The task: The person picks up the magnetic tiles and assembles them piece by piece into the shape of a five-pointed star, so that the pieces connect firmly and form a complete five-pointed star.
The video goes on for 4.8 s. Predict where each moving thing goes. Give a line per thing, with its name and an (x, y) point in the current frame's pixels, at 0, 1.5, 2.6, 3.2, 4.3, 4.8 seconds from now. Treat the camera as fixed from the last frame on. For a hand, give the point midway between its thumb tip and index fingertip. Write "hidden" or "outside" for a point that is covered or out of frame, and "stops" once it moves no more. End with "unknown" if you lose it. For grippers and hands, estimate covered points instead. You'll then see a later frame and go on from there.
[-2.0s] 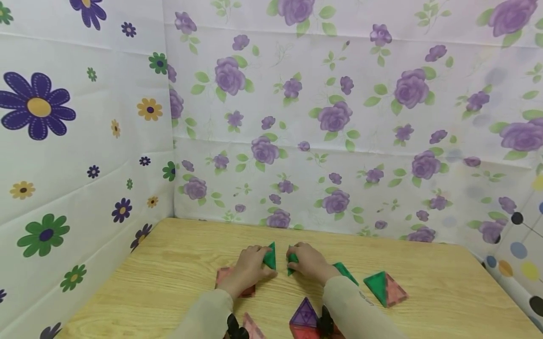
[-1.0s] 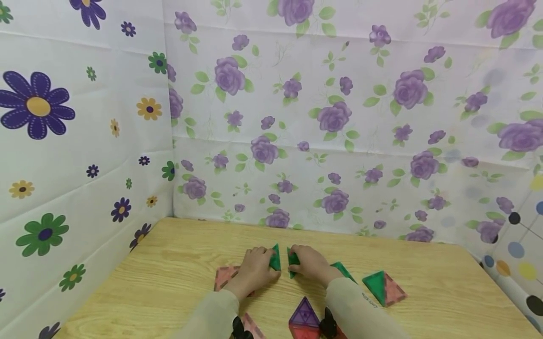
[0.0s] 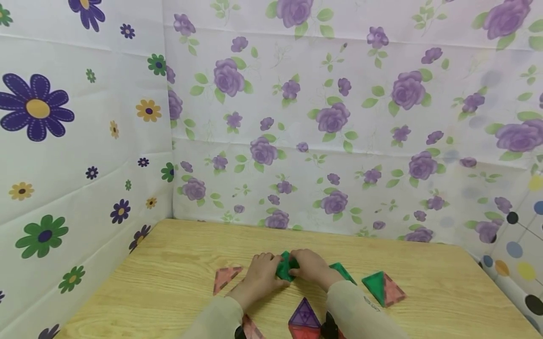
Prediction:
green triangular magnetic tile: (283, 266) (303, 275) stops
green triangular magnetic tile: (292, 265) (302, 273) stops
left hand: (283, 269) (284, 264) (248, 303) (233, 335) outside (241, 337)
right hand: (286, 265) (293, 259) (267, 311) outside stops

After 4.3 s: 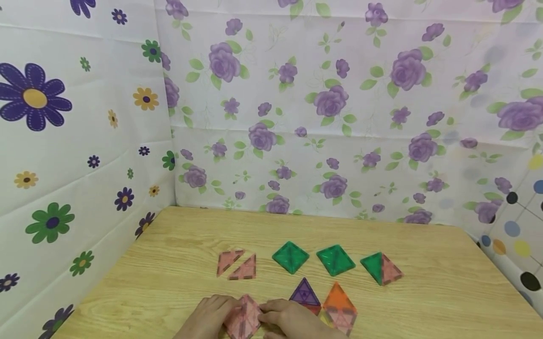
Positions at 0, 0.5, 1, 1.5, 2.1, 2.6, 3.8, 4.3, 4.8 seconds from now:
pink triangular magnetic tile: (227, 260) (227, 260) (227, 260) (227, 260) (230, 257) (230, 259) (231, 262) (240, 267) (243, 268)
left hand: (241, 317) (243, 315) (244, 285) (237, 257) (233, 253) (230, 256) (233, 264) (240, 269) (244, 270)
right hand: (256, 320) (256, 321) (257, 310) (258, 273) (252, 262) (249, 263) (252, 267) (258, 267) (257, 266)

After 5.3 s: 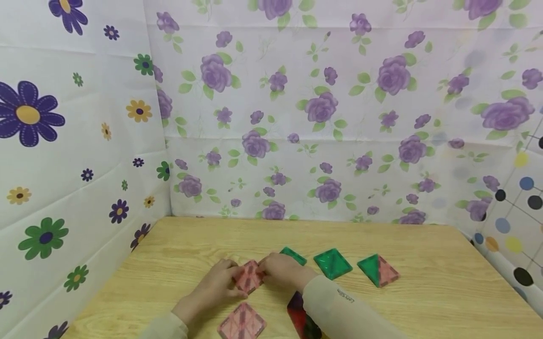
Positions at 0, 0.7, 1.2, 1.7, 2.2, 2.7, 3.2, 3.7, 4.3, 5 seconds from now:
multicolored five-triangle magnetic tile assembly: (300, 315) (300, 315) (300, 315) (300, 315) (300, 315) (300, 315) (318, 304) (320, 307) (319, 311) (320, 304)
left hand: (244, 280) (251, 272) (268, 259) (290, 279) (300, 301) (300, 313) (301, 315) (302, 314) (295, 312) (298, 310)
right hand: (259, 275) (262, 266) (278, 256) (298, 267) (319, 283) (332, 304) (332, 313) (333, 315) (337, 310) (336, 303)

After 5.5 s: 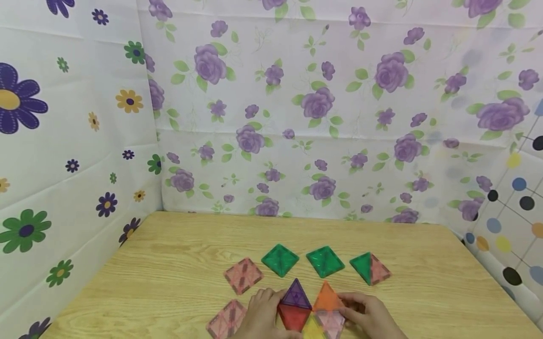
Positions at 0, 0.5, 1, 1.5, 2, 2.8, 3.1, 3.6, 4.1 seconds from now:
left hand: (292, 304) (284, 296) (284, 294) (284, 296) (283, 290) (285, 288) (285, 286) (286, 288) (289, 292)

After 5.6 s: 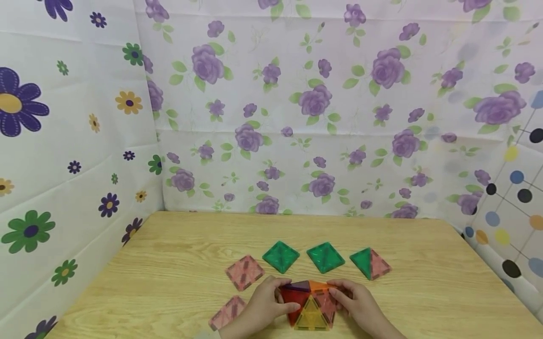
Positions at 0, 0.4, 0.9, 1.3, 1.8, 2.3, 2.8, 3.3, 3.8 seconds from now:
left hand: (293, 289) (293, 288) (292, 288) (291, 286) (284, 266) (278, 253) stops
right hand: (323, 282) (321, 283) (319, 286) (318, 285) (318, 271) (301, 244) (291, 245) (289, 251) (290, 245)

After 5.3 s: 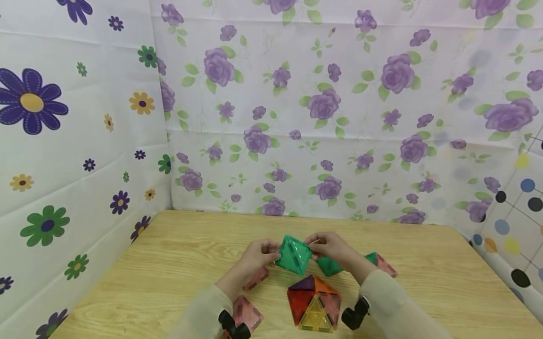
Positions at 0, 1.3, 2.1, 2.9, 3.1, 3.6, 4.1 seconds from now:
green triangular magnetic tile: (288, 258) (295, 275) (295, 277) stops
green triangular magnetic tile: (300, 252) (304, 267) (305, 271) (306, 275) stops
left hand: (278, 249) (284, 266) (284, 263) (298, 246) (306, 247) (319, 252) (323, 257)
right hand: (303, 243) (304, 259) (303, 262) (316, 246) (321, 244) (333, 245) (338, 254)

